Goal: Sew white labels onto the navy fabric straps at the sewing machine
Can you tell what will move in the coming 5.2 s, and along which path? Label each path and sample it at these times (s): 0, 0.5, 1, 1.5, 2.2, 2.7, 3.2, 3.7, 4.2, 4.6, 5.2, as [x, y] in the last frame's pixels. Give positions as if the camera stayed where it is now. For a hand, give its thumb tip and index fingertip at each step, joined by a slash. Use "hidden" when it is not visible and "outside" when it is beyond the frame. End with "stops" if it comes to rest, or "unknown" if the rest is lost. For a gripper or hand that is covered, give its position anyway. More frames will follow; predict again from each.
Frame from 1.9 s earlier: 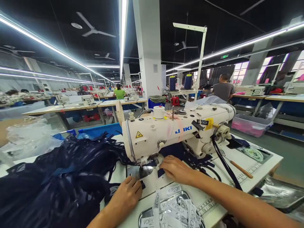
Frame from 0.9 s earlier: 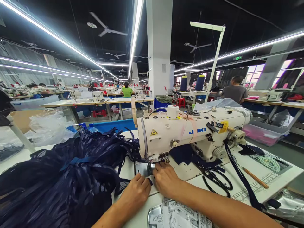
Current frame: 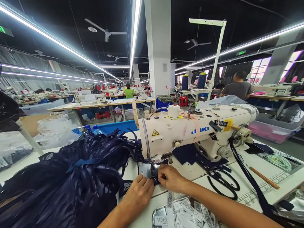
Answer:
navy fabric strap: [154, 181] [155, 182] [151, 185] [154, 172] [155, 172] [154, 170] [154, 169] [149, 166] stops
small navy fabric patch: [160, 178] [159, 180] [154, 182] [155, 167] [154, 168] [154, 166] [157, 169] [154, 169] stops
left hand: [151, 186]/[153, 188] [152, 186]/[153, 189] [149, 188]/[147, 193] [149, 189]/[157, 188] [150, 186]/[158, 184] [153, 179]/[158, 180] [150, 178]/[156, 177] [143, 175]/[152, 168] [150, 177]/[154, 177] [142, 184]/[154, 176] [140, 182]/[153, 174]
right hand: [161, 180]/[161, 184] [160, 182]/[159, 185] [162, 194]/[158, 189] [165, 174]/[159, 175] [165, 174]/[155, 170] [164, 171]/[156, 168] [163, 169]/[154, 167] [159, 181]/[155, 177] [161, 177]/[155, 177] [161, 178]/[156, 177] [158, 181]/[154, 173]

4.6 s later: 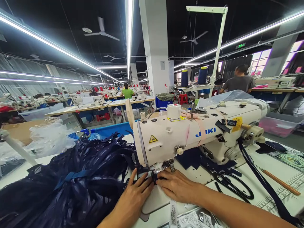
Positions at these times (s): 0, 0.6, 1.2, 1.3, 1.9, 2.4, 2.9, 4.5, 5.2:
small navy fabric patch: [154, 177] [154, 178] [155, 178] [156, 179] [157, 178] [156, 178] [156, 179] [164, 172] [164, 172]
navy fabric strap: hidden hidden hidden hidden hidden [132, 223] [132, 223] [134, 196] [149, 190]
left hand: [142, 195]/[155, 185] [140, 192]/[154, 181] [145, 185]/[144, 180] [145, 184]/[145, 173] [145, 179]/[149, 174] [146, 178]/[150, 173] [147, 177]/[149, 175] [137, 206]/[126, 220] [157, 190]/[151, 200]
right hand: [162, 187]/[157, 186] [160, 191]/[154, 181] [160, 180]/[159, 171] [162, 186]/[161, 174] [171, 183]/[167, 187] [169, 187]/[164, 188] [170, 181]/[165, 184] [188, 203]/[181, 203] [191, 200]/[186, 204]

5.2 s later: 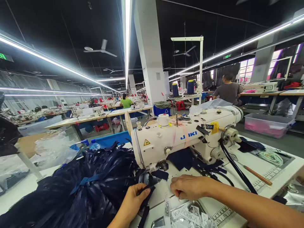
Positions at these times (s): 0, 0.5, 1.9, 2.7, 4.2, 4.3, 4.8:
navy fabric strap: [147, 190] [148, 188] [150, 181] [153, 192] [152, 194] stops
small navy fabric patch: hidden hidden hidden [179, 161] [154, 186] [153, 183] [152, 181]
left hand: [153, 187]/[149, 197] [152, 189]/[147, 199] [147, 187]/[155, 185] [152, 195]/[150, 199] [150, 197]/[148, 205] stops
right hand: [183, 197]/[180, 200] [177, 185]/[176, 188] [181, 165]/[178, 161] [186, 159]/[184, 161] [159, 183]/[153, 184] [157, 186]/[153, 184] [156, 185]/[155, 187]

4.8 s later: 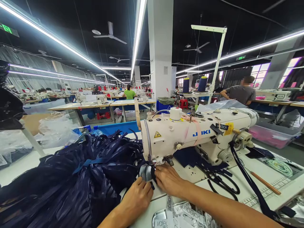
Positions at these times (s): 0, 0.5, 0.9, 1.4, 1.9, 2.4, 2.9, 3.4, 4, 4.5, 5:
navy fabric strap: [152, 185] [154, 182] [154, 183] [154, 183] [151, 186] [155, 176] [156, 174] [156, 175] [155, 170] [146, 165] [146, 167]
small navy fabric patch: [154, 174] [155, 177] [156, 180] [156, 179] [154, 180] [156, 171] [155, 170] [155, 170] [156, 169] [153, 172] [154, 171]
left hand: [150, 188]/[149, 195] [150, 187]/[151, 191] [150, 187]/[152, 191] [150, 188]/[152, 192] [148, 190]/[148, 193] [149, 190]/[156, 192] [149, 186]/[157, 185] [150, 183]/[157, 184] [153, 177]/[158, 180] [139, 181]/[154, 179] [146, 184]/[154, 179]
right hand: [158, 178]/[156, 179] [158, 177]/[157, 182] [157, 178]/[156, 182] [160, 185]/[154, 188] [162, 193]/[156, 188] [164, 182]/[157, 180] [164, 178]/[155, 174] [165, 176]/[154, 171] [164, 173]/[154, 169] [160, 185]/[155, 177] [162, 179]/[155, 179]

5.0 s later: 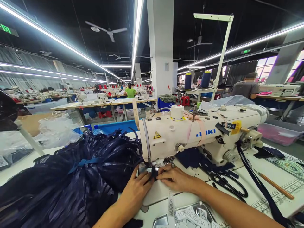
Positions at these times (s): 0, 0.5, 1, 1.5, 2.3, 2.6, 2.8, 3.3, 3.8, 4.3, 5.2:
small navy fabric patch: [154, 173] [154, 172] [154, 173] [156, 175] [157, 174] [157, 174] [157, 175] [155, 173] [162, 170] [163, 171] [164, 168]
navy fabric strap: hidden hidden hidden hidden [141, 204] [141, 204] [141, 204] [141, 204] [146, 203] [161, 178] [152, 189]
left hand: [147, 186]/[155, 181] [143, 190]/[154, 181] [141, 184]/[154, 177] [146, 178]/[148, 178] [148, 176]/[150, 171] [148, 175]/[150, 171] [148, 175]/[151, 170] [149, 171]/[151, 170] [137, 203]/[140, 204] [157, 176]/[155, 187] [158, 187]/[150, 196]
right hand: [163, 181]/[155, 181] [163, 183]/[157, 182] [161, 184]/[155, 178] [161, 175]/[158, 167] [168, 179]/[167, 184] [166, 181]/[165, 186] [165, 182]/[164, 186] [165, 181]/[161, 183] [171, 175]/[168, 174] [169, 175]/[168, 173] [207, 194]/[205, 198]

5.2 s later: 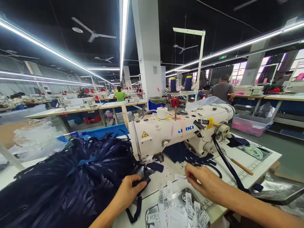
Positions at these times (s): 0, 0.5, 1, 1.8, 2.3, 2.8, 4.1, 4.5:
navy fabric strap: [142, 182] [135, 189] [137, 190] [137, 191] [141, 174] [147, 175] stops
white printed label: [181, 177] [139, 189] [142, 183] [143, 184] hidden hidden hidden hidden
small navy fabric patch: hidden hidden hidden hidden hidden [171, 152] [152, 165] [151, 166]
left hand: [148, 181]/[142, 191] [145, 181]/[143, 192] [148, 182]/[139, 192] [146, 185]/[142, 191] [142, 177]/[144, 182] [143, 180]/[144, 188] [143, 181]/[143, 190] [143, 181]/[143, 191]
right hand: [189, 180]/[188, 184] [144, 184]/[138, 181] [144, 179]/[147, 182] [154, 187]/[150, 182] [177, 171]/[174, 171] [176, 150]/[173, 151] [157, 180]/[157, 179] [156, 180]/[156, 179]

